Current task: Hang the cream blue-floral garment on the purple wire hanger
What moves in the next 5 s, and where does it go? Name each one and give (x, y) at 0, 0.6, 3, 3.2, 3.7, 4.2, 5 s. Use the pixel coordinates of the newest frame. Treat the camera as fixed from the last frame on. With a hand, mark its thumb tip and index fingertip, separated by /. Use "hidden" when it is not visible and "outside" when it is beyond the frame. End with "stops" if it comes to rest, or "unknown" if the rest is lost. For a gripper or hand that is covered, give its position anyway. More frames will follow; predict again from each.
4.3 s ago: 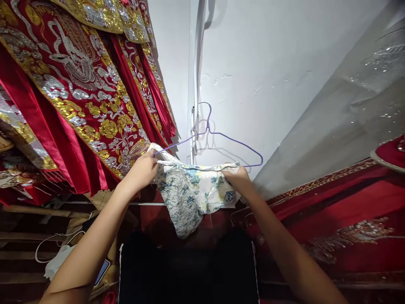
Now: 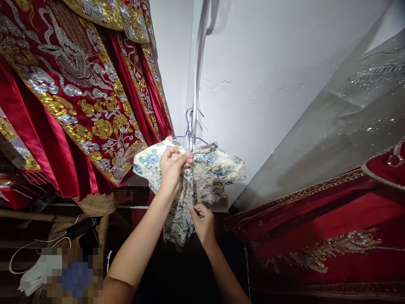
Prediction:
cream blue-floral garment: (189, 184) (187, 187) (171, 221) (168, 232) (183, 208) (180, 199) (181, 206)
left hand: (191, 154)/(178, 153) (188, 151)/(177, 150) (181, 216)/(188, 218) (181, 208)/(189, 200) (155, 200)/(151, 205) (141, 167)/(148, 163) (137, 188)/(145, 181)
right hand: (189, 207)/(193, 215) (189, 208)/(191, 209) (176, 187)/(171, 198) (172, 211)/(171, 208) (207, 174)/(198, 166) (209, 177)/(202, 172) (210, 174)/(203, 169)

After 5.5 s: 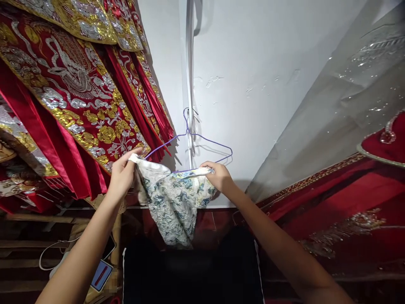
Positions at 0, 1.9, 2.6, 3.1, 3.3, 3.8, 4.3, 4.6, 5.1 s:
cream blue-floral garment: (175, 196) (197, 187) (192, 218) (178, 191) (192, 182) (184, 186) (185, 186) (192, 180) (198, 183)
purple wire hanger: (189, 148) (190, 142) (167, 183) (201, 154) (202, 134) (191, 146) stops
left hand: (136, 158)/(141, 151) (165, 151)/(161, 158) (175, 160)/(177, 166) unknown
right hand: (207, 173)/(200, 170) (241, 150)/(230, 149) (192, 192)/(188, 173) (209, 169)/(221, 147) (209, 153)/(223, 129) (197, 200)/(193, 205) (192, 204)/(192, 210) (194, 210)/(196, 221) (202, 149)/(198, 156)

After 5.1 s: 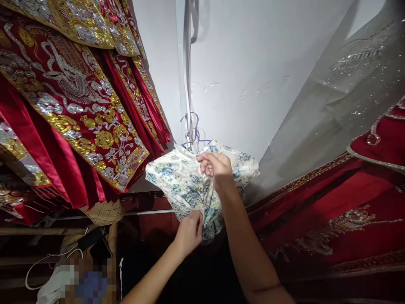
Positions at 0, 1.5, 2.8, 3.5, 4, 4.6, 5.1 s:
cream blue-floral garment: (199, 186) (191, 218) (194, 196) (199, 193) (204, 193) (200, 189) (164, 228)
purple wire hanger: (196, 147) (196, 147) (196, 147) (198, 152) (194, 150) (191, 146) (170, 202)
left hand: (201, 222)/(203, 225) (196, 189)/(198, 189) (161, 177)/(156, 178) (166, 154)/(170, 152) (170, 155)/(169, 151) (182, 154)/(183, 148) (164, 193)/(167, 198)
right hand: (203, 152)/(199, 159) (200, 191)/(185, 198) (219, 177)/(216, 179) (240, 168)/(240, 157) unknown

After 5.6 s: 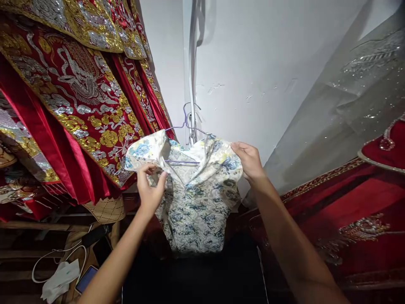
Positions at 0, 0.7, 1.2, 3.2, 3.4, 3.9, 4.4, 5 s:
cream blue-floral garment: (193, 190) (186, 179) (189, 183) (196, 214) (192, 223) (191, 205) (186, 207) (189, 201)
purple wire hanger: (185, 142) (192, 152) (192, 152) (192, 152) (192, 152) (192, 152) (192, 152) (199, 156)
left hand: (164, 173)/(155, 168) (181, 195)/(177, 198) (193, 214)/(194, 207) (193, 189)/(196, 191) (186, 189)/(192, 193) (180, 203)/(178, 187) (165, 210)/(157, 211) (172, 166)/(178, 158)
right hand: (231, 147)/(230, 151) (198, 192)/(196, 201) (193, 208)/(193, 222) (201, 191)/(189, 199) (186, 212)/(185, 209) (190, 174)/(180, 164) (197, 167)/(193, 164) (209, 182)/(206, 180)

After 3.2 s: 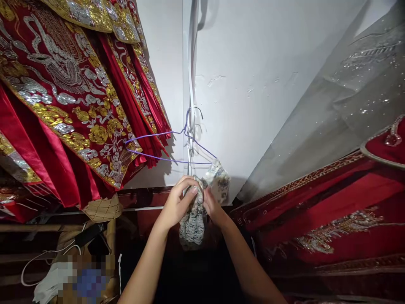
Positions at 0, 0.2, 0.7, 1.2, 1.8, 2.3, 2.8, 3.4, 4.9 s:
cream blue-floral garment: (196, 211) (192, 220) (191, 202) (184, 203) (188, 198) (202, 194) (199, 193) (200, 227) (181, 187)
purple wire hanger: (180, 146) (180, 146) (180, 146) (180, 146) (202, 153) (192, 149) (191, 147) (171, 183) (194, 147)
left hand: (194, 186)/(196, 188) (186, 186)/(191, 190) (179, 200)/(176, 183) (163, 207)/(155, 208) (170, 162)/(176, 153) (159, 149)/(158, 148) (160, 151)/(160, 151) (180, 163)/(180, 167) (167, 208)/(163, 201)
right hand: (201, 187)/(188, 195) (186, 210)/(184, 207) (189, 170)/(179, 160) (195, 163)/(191, 160) (209, 178)/(205, 176) (239, 167)/(234, 167) (238, 160)/(228, 160) (197, 191)/(197, 167) (184, 201)/(187, 208)

